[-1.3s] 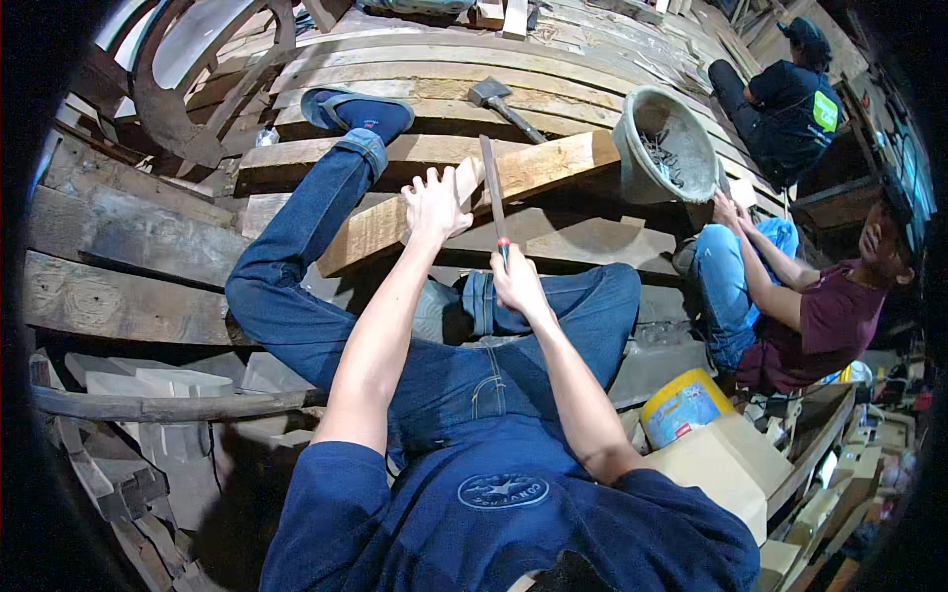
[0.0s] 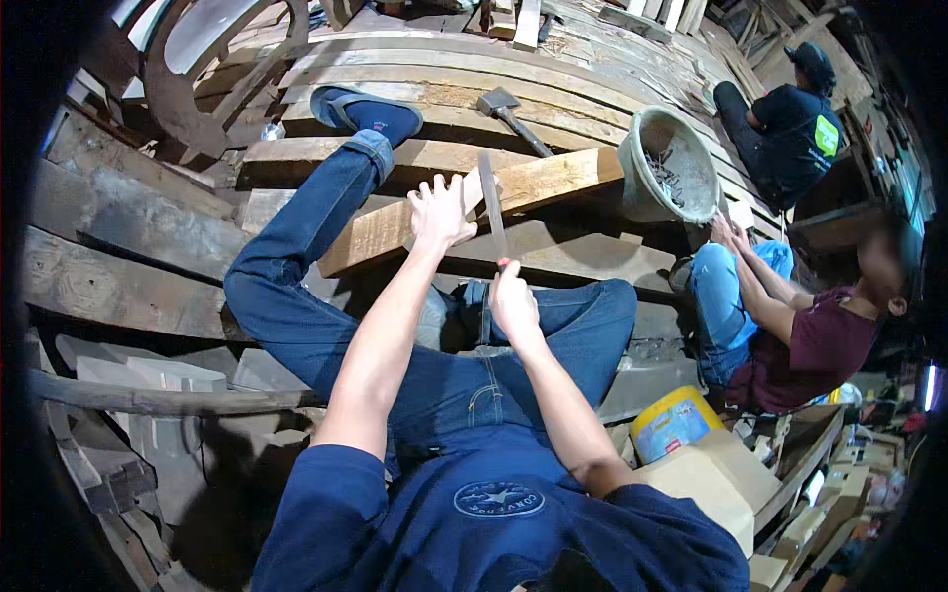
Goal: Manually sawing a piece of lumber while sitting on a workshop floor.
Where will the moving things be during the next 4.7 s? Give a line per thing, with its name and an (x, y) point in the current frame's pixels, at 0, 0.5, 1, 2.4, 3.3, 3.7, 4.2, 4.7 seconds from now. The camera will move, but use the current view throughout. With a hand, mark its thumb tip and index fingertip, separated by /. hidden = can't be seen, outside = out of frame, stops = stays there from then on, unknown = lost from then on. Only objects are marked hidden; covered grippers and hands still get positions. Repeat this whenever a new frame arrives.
right hand: (499, 279)/(505, 270) (502, 278)/(514, 270) (497, 265)/(508, 253) (501, 276)/(513, 269) (499, 278)/(510, 271) (503, 257)/(512, 251) (505, 279)/(516, 270) (502, 280)/(514, 271)

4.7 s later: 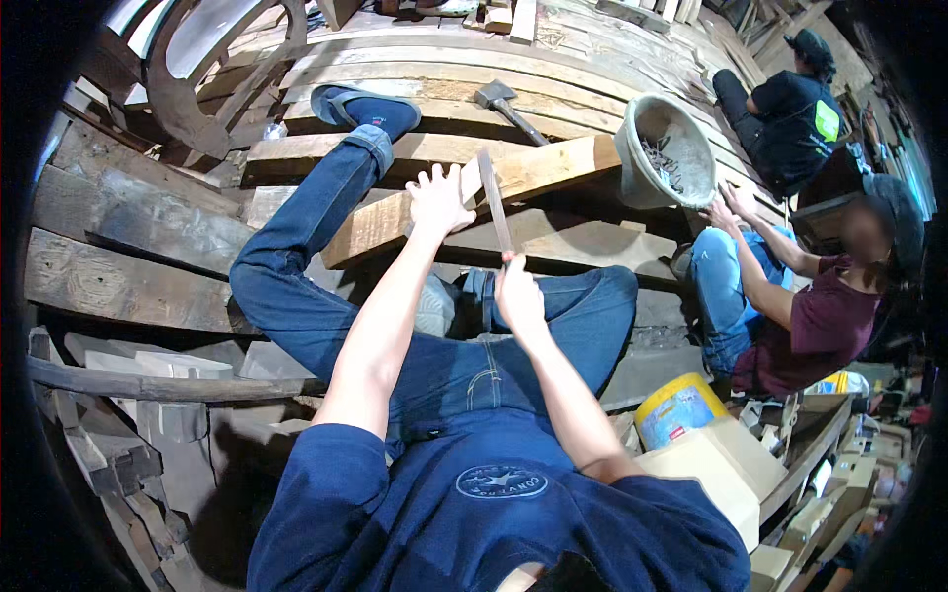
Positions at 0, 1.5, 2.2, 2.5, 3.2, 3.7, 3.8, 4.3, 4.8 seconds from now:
long flat metal file with red handle: (498, 212) (501, 223) (502, 163) (504, 216) (505, 161) (504, 155) (503, 171) (520, 205) (516, 204)
short pale wooden piece: (461, 185) (461, 185) (469, 182) (463, 184) (473, 183) (474, 181) (467, 185) (449, 168) (446, 172)
left hand: (467, 218)/(453, 171) (468, 215)/(454, 168) (471, 215)/(460, 166) (466, 215)/(454, 169) (475, 214)/(464, 166) (477, 215)/(463, 166) (476, 213)/(455, 169) (463, 165)/(443, 144) (421, 120)/(462, 129)
right hand: (501, 268)/(513, 260) (501, 283)/(514, 276) (502, 220)/(515, 215) (504, 277)/(517, 268) (506, 215)/(521, 212) (506, 203)/(519, 201) (508, 208)/(518, 215) (519, 257)/(517, 258) (517, 257)/(521, 254)

